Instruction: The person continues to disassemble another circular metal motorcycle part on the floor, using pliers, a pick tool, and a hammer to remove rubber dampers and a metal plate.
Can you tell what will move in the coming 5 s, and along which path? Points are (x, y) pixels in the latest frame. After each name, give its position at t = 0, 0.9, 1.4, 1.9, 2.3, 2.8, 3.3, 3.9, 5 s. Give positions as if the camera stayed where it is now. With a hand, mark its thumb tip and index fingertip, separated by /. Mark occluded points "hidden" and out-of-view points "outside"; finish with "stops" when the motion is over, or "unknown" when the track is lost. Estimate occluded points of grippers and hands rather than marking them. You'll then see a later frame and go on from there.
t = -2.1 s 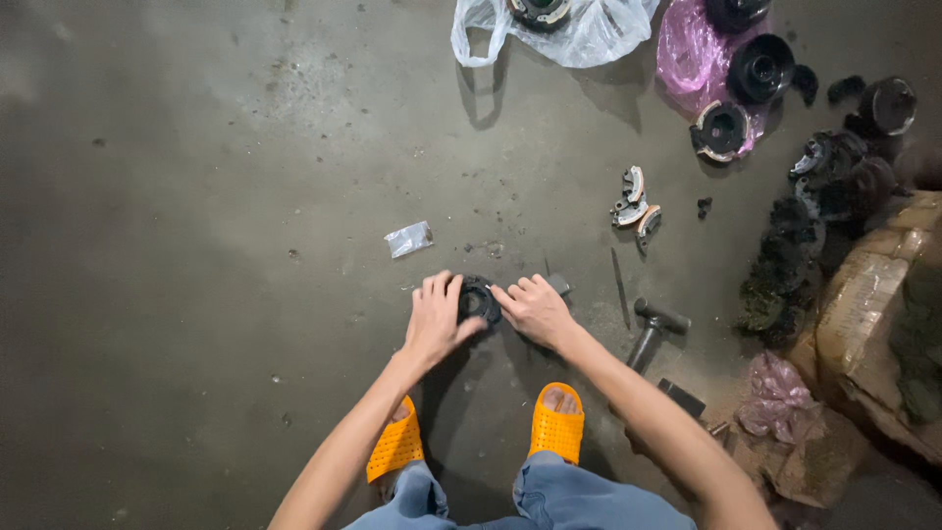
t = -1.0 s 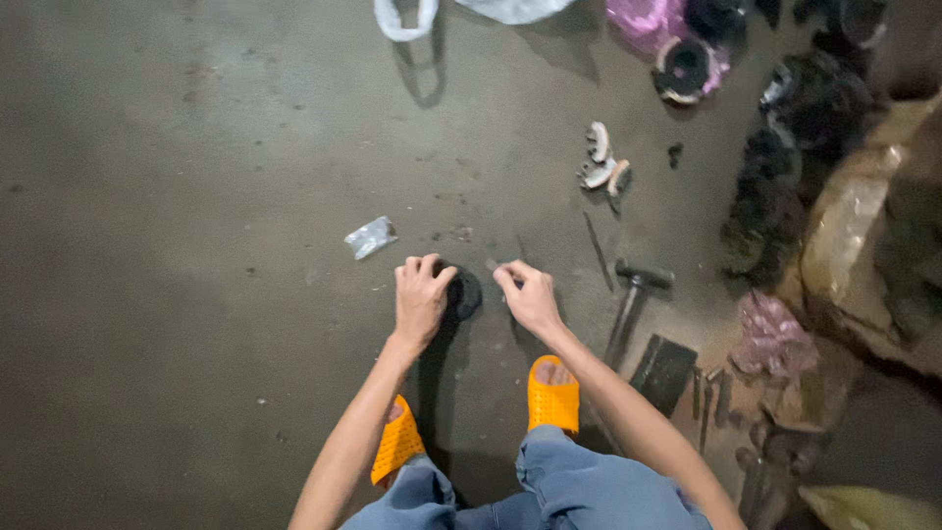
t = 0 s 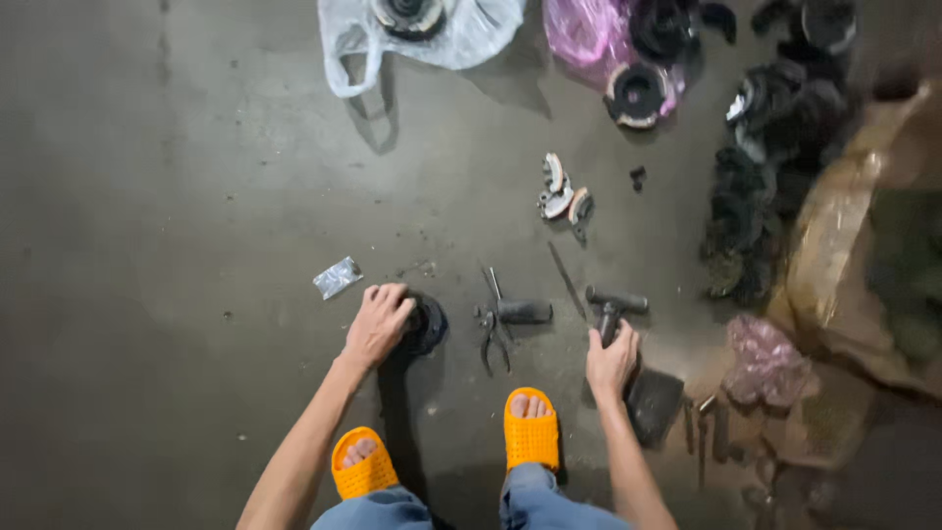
metal hammer: (611, 317) (430, 340) (447, 345) (477, 368) (465, 355) (425, 337) (443, 322) (629, 294) (632, 299)
round black clutch base plate: (419, 322) (403, 326) (408, 330) (403, 335) (403, 335) (411, 336) (403, 324) (417, 310) (407, 341)
metal ring plate with three tabs: (419, 321) (407, 321) (412, 325) (403, 267) (403, 258) stops
left hand: (405, 314)/(407, 306) (425, 352)/(381, 296) (422, 361)/(386, 302) (388, 264)/(390, 259) (418, 369)/(367, 308) (429, 359)/(391, 302) (428, 354)/(385, 288) (408, 307)/(394, 288) (394, 321)/(389, 310)
right hand: (596, 330)/(623, 321) (442, 370)/(437, 336) (458, 376)/(453, 344) (482, 399)/(484, 362) (472, 387)/(472, 354) (438, 365)/(428, 339) (450, 359)/(448, 324) (605, 328)/(623, 307) (436, 289)/(446, 277)

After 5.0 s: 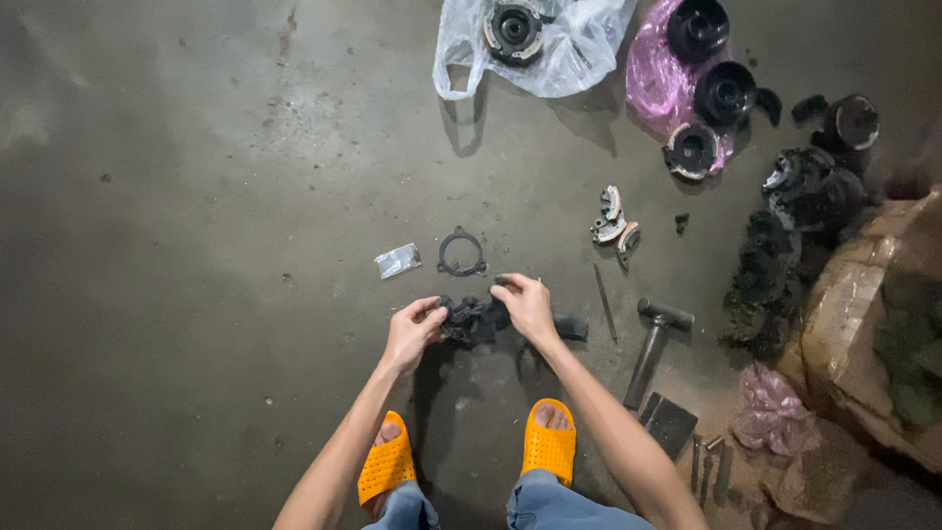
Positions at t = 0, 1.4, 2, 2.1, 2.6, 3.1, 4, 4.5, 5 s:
thin metal pick tool: (532, 292) (532, 292) (532, 292) (532, 292) (532, 292) (532, 292) (532, 292) (532, 292) (555, 280)
curved black clutch shoe: (446, 312) (411, 287) (397, 300) stops
curved black clutch shoe: (500, 299) (533, 283) (533, 283) (533, 283) (533, 283) (533, 283) (525, 284) (513, 317) (447, 332)
curved black clutch shoe: (473, 306) (473, 306) (473, 306) (473, 306) (494, 301) (466, 303) (429, 290) stops
small dark spring: hidden hidden hidden hidden hidden (468, 317) (472, 285) stops
left hand: (444, 312)/(437, 302) (422, 284)/(414, 261) (438, 325)/(436, 306) (442, 327)/(442, 309) (469, 311)/(482, 286) (464, 315)/(462, 302) (439, 310)/(440, 290) (486, 319)/(499, 326) (444, 337)/(452, 317)

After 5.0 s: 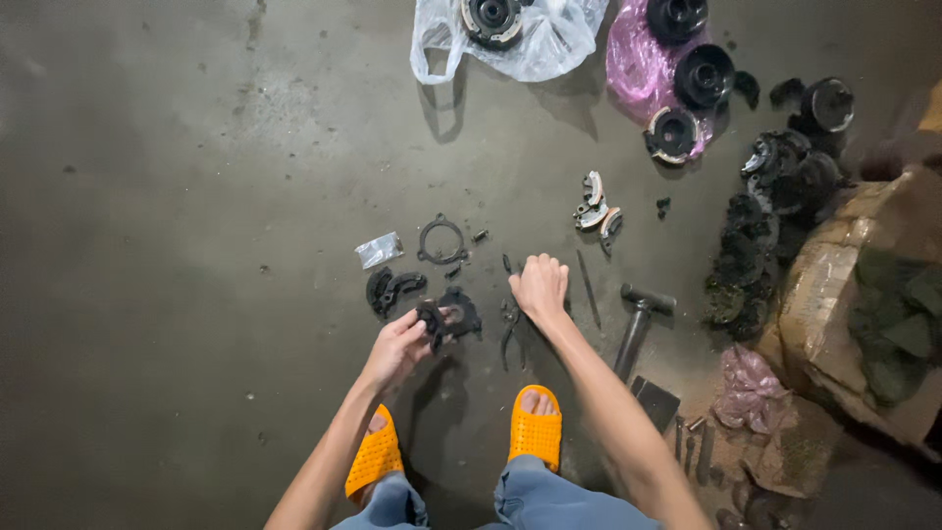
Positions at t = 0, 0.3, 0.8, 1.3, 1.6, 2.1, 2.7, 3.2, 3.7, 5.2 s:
thin metal pick tool: (539, 261) (549, 257) (455, 317) (456, 332) (502, 312) (561, 286) (438, 314) (441, 322) hidden hidden
curved black clutch shoe: (377, 287) (377, 287) (377, 287) (377, 287) (377, 287) (377, 287) (377, 287) (377, 287) (377, 287) (431, 353)
curved black clutch shoe: (430, 319) (439, 318) (441, 317) (446, 332) (422, 347) hidden hidden hidden hidden hidden
curved black clutch shoe: (406, 283) (406, 283) (406, 283) (406, 283) (406, 283) (414, 282) (422, 310) (428, 321) (417, 326) (409, 308)
left hand: (426, 324)/(434, 303) (434, 319)/(446, 301) (437, 318)/(444, 296) (446, 346)/(444, 317) (427, 360)/(431, 334) (401, 299)/(403, 275) (425, 319)/(424, 298) (431, 330)/(434, 307) (422, 334)/(420, 311) (436, 366)/(439, 340)
right hand: (517, 277)/(529, 273) (559, 254)/(563, 251) (459, 318)/(457, 315) (442, 351)/(459, 338) (428, 391)/(452, 383) (503, 277)/(505, 278) (450, 314)/(447, 311) (450, 322)/(448, 322) (433, 353)/(457, 351) (430, 372)/(449, 356)

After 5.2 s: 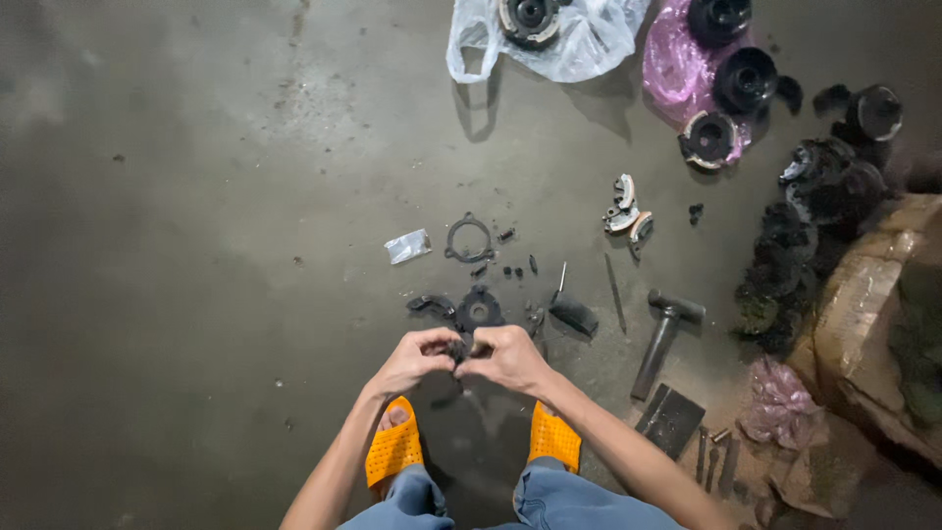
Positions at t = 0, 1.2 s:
curved black clutch shoe: (456, 350) (409, 302)
left hand: (460, 364)/(464, 338) (419, 311)/(413, 288)
right hand: (455, 370)/(474, 355) (577, 280)/(573, 280)

